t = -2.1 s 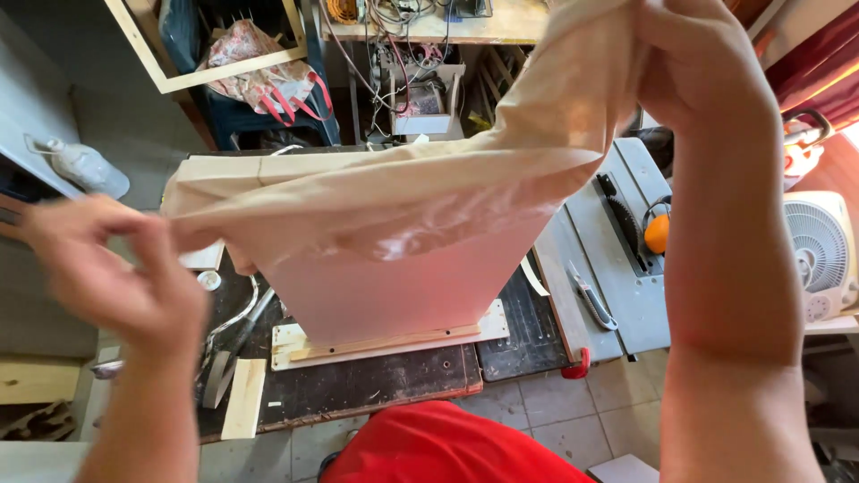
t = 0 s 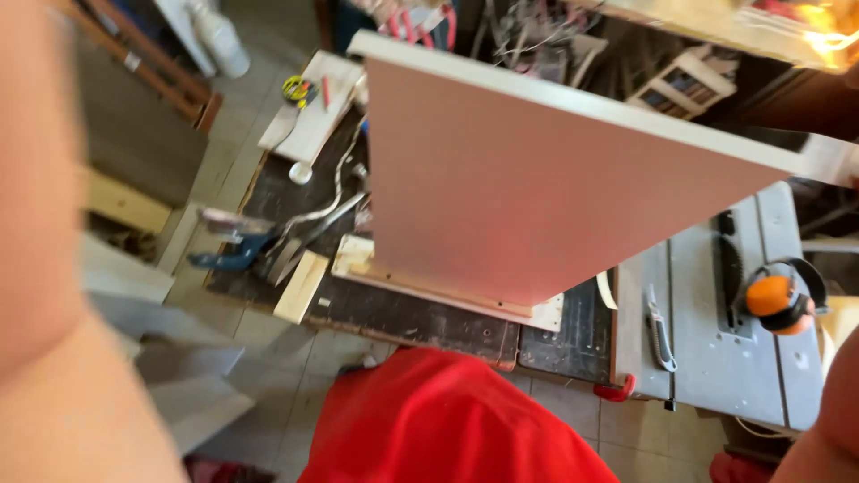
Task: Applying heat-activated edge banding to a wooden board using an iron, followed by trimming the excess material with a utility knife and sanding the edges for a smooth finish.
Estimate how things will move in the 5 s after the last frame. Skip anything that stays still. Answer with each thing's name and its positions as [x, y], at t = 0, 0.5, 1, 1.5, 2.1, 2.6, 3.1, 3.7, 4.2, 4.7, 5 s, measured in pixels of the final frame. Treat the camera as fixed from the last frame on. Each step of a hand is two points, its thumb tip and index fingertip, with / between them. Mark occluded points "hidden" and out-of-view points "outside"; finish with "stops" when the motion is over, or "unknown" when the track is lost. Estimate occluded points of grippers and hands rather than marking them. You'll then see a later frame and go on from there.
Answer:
small wooden block: [301, 286] [301, 286] [301, 286] [288, 225] [554, 100] [693, 118] [803, 155] [775, 155] [775, 170] [562, 91] outside
white laminated board: [517, 188] [517, 188] [517, 188] [517, 188] [488, 215] [485, 221] [478, 232] [468, 237] [460, 243] [491, 217] [518, 210]

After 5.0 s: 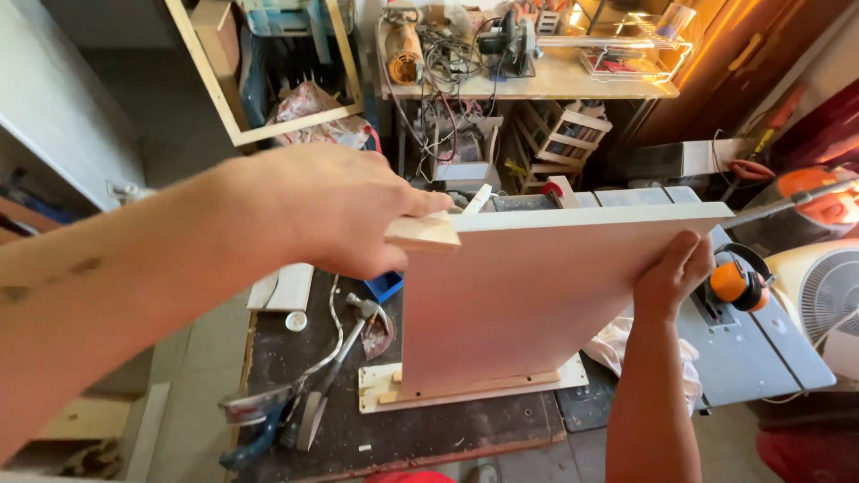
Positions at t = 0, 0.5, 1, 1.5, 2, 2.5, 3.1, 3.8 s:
small wooden block: [423, 232] [510, 239] [449, 222] [391, 223] [508, 234] [490, 232] [673, 228] [709, 234]
white laminated board: [523, 295] [519, 305] [528, 298] [524, 294] [529, 310] [528, 309] [550, 309] [541, 325]
left hand: [394, 255]/[439, 218] [489, 253]/[493, 237] [413, 232]/[463, 230] [380, 260]/[424, 217] [489, 263]/[526, 229] [484, 275]/[516, 225] [654, 261]/[681, 221] [696, 264]/[711, 221]
right hand: [695, 236]/[681, 263] [697, 241]/[675, 246] [707, 242]/[690, 270] [706, 242]/[684, 255] [697, 257]/[675, 263] [684, 256]/[673, 279] [680, 263]/[659, 269] [671, 266]/[655, 275]

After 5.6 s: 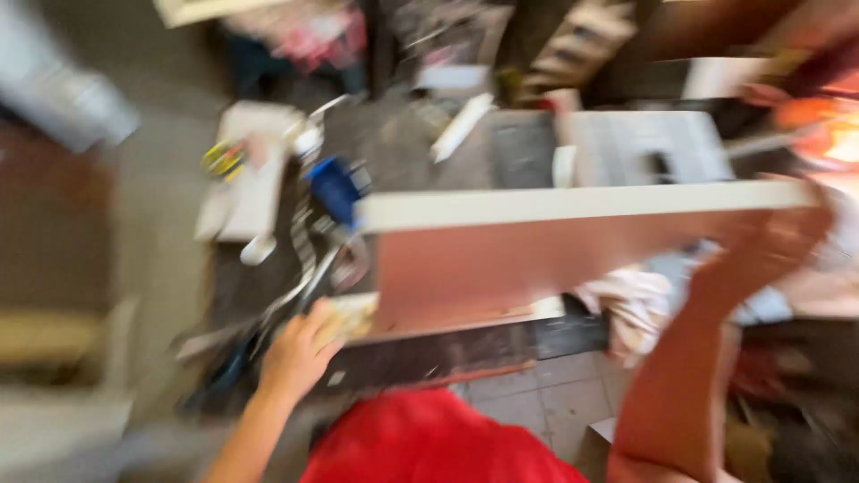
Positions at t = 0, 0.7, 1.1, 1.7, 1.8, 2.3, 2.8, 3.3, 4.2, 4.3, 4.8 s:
white laminated board: [523, 255] [492, 259] [523, 250] [533, 258] [533, 254] stops
left hand: [337, 346]/[324, 302] [334, 272]/[325, 253] [410, 286]/[346, 222] [382, 227]/[380, 193] [384, 221]/[383, 193] [380, 209]/[376, 195] [379, 198]/[387, 200] [383, 196]/[387, 199] [405, 348]/[403, 342] [450, 365]/[444, 362] [548, 384]/[543, 370]
right hand: [765, 219]/[780, 210] [747, 219]/[738, 221] [748, 213]/[800, 186] [769, 192]/[776, 168] [761, 182]/[776, 160] [788, 163]/[788, 173] [809, 171]/[782, 175] [786, 167]/[783, 170] [583, 326]/[584, 318] [531, 356]/[533, 350] [544, 376]/[541, 371]

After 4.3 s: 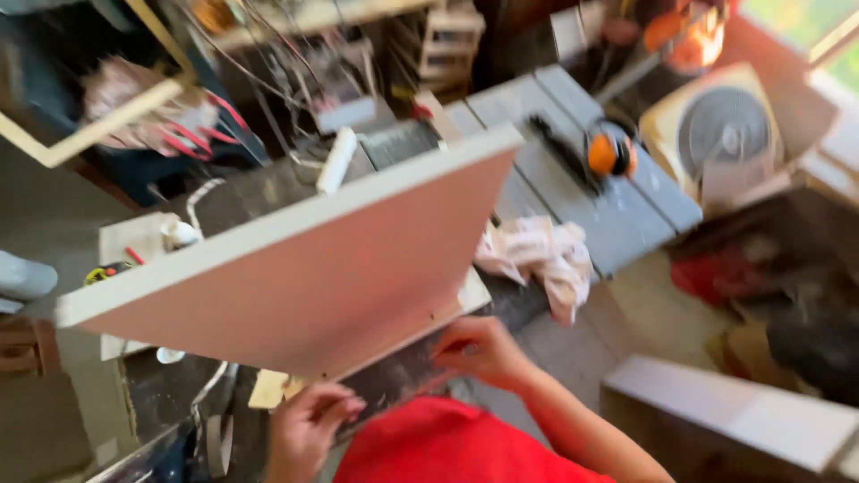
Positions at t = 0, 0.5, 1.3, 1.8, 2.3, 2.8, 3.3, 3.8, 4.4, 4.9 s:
white laminated board: [336, 268] [336, 268] [336, 268] [340, 281] [350, 281] [287, 352] [291, 321] [374, 409] [438, 342] [442, 318]
left hand: [357, 402]/[352, 401] [462, 381]/[453, 369] [249, 428]/[236, 423] [135, 383]/[44, 340] unknown
right hand: [437, 361]/[436, 354] [462, 374]/[454, 371] [518, 202]/[513, 176] [519, 166]/[536, 129] [506, 185]/[521, 143] [462, 294]/[458, 283] [497, 183]/[478, 194] [289, 314]/[324, 282] [353, 302]/[371, 292] [360, 284]/[380, 272]

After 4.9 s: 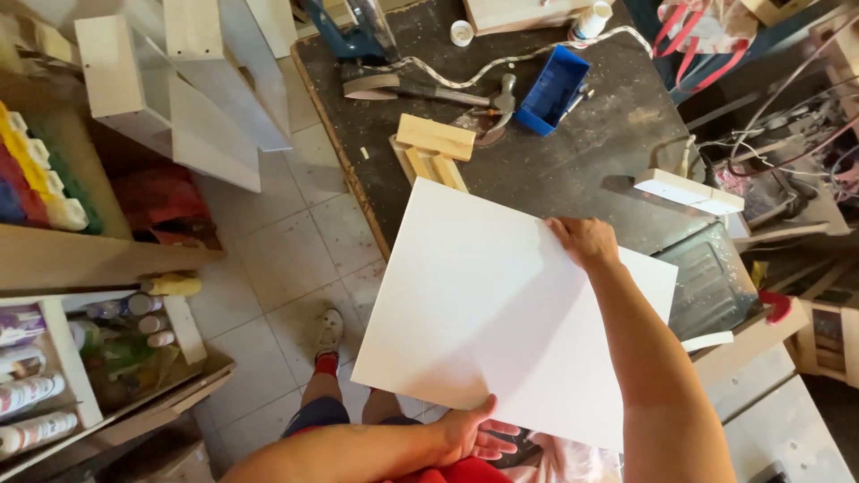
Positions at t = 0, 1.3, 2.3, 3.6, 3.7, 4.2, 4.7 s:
white laminated board: [510, 315] [513, 308] [543, 344] stops
left hand: [493, 394]/[516, 429] [377, 302]/[369, 275] [316, 298]/[319, 311] outside outside outside outside
right hand: [550, 218]/[562, 242] [461, 375]/[461, 377] outside outside outside outside [532, 473]/outside

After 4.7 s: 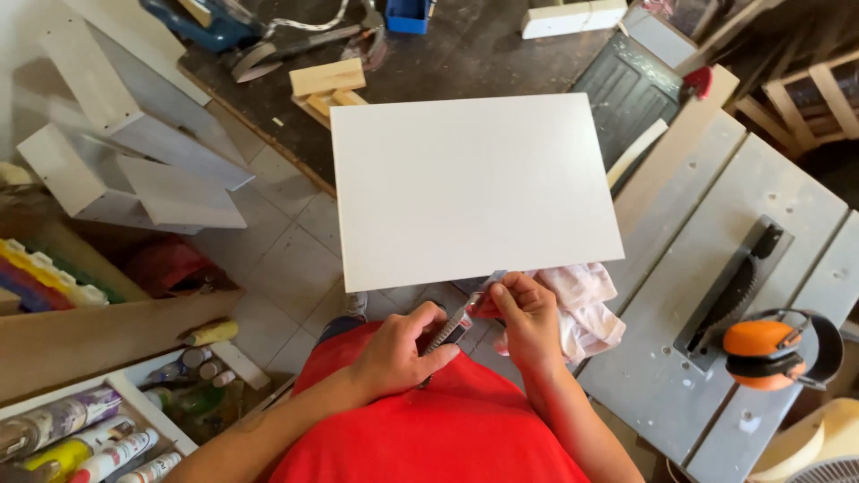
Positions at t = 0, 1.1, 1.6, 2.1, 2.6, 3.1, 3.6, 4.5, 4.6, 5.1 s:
white laminated board: [472, 190] [467, 184] [483, 176] [493, 182] stops
utility knife: [454, 326] [299, 94] [316, 100] [319, 101] [320, 100] [322, 100] [323, 101] [328, 111] [329, 111] [330, 118]
left hand: [454, 348]/[443, 332] [299, 95]/[276, 110] [319, 97]/[289, 107] [325, 99]/[298, 104] [325, 99]/[300, 103] [328, 100]/[302, 101] [328, 103]/[302, 103] [328, 110]/[300, 108] [328, 110]/[300, 108] [330, 118]/[302, 117]
right hand: [496, 285]/[495, 297] [431, 145]/[457, 124] [420, 124]/[442, 102] [418, 122]/[441, 106] [417, 120]/[441, 106] [418, 121]/[442, 108] [418, 117]/[443, 110] stops

